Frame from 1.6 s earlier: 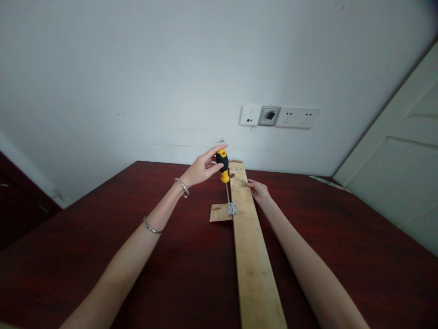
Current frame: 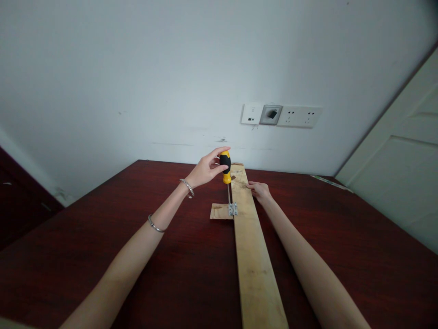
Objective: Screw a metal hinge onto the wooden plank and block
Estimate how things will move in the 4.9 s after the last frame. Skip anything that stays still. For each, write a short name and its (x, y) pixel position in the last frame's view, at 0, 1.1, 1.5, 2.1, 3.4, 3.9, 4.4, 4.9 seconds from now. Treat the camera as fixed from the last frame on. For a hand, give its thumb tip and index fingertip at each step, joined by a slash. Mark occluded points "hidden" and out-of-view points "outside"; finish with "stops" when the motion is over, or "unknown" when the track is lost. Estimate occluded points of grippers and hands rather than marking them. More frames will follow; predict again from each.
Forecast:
left hand: (227, 167)/(231, 150) (227, 168)/(232, 150) (228, 168)/(234, 151) (229, 168)/(235, 151) (229, 168)/(236, 151) (233, 171)/(240, 152) (218, 207)/(225, 184) (222, 231)/(225, 203)

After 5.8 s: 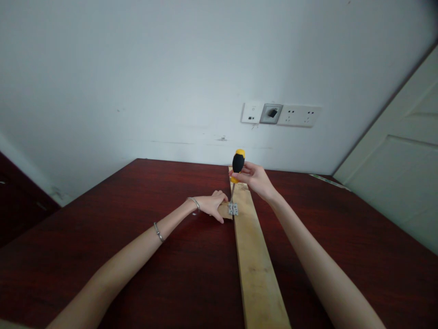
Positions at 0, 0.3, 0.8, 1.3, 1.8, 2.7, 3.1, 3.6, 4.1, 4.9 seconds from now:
right hand: (233, 175)/(232, 168) (233, 174)/(233, 168) (233, 176)/(236, 167) (234, 179)/(237, 168) (234, 177)/(237, 149) (240, 168)/(239, 155) (240, 167)/(239, 154) (241, 166)/(239, 154) (242, 166)/(237, 152) (242, 166)/(235, 156)

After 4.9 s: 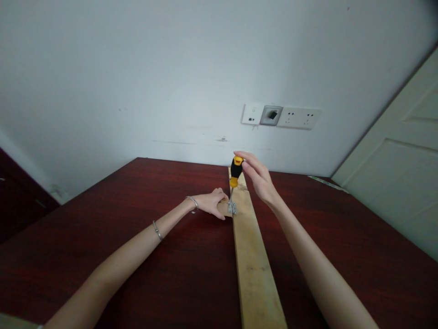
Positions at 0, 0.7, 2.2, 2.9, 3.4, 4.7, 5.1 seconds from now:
yellow and black screwdriver: (235, 178) (237, 178) hidden (237, 179) (237, 179) (244, 174) (244, 179)

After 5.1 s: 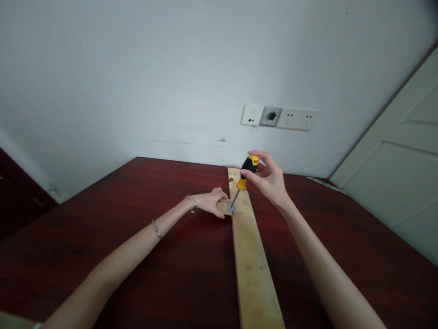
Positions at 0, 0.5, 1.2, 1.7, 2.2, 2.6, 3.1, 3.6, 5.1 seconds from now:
right hand: (243, 172)/(248, 155) (242, 174)/(247, 157) (241, 174)/(244, 157) (241, 174)/(245, 156) (238, 177)/(242, 159) (242, 174)/(238, 156) (240, 174)/(237, 157) (239, 173)/(240, 160) (237, 177)/(237, 161)

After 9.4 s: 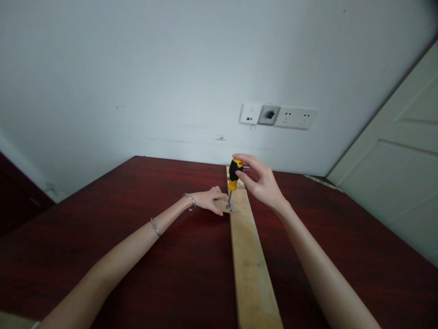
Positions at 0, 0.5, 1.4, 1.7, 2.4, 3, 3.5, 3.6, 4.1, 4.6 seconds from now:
right hand: (239, 173)/(232, 158) (236, 176)/(232, 157) (231, 177)/(235, 163) (231, 176)/(234, 163) (238, 170)/(231, 156) (232, 171)/(232, 160) (233, 174)/(233, 160) (230, 175)/(232, 161) (234, 172)/(231, 160) (238, 171)/(234, 153)

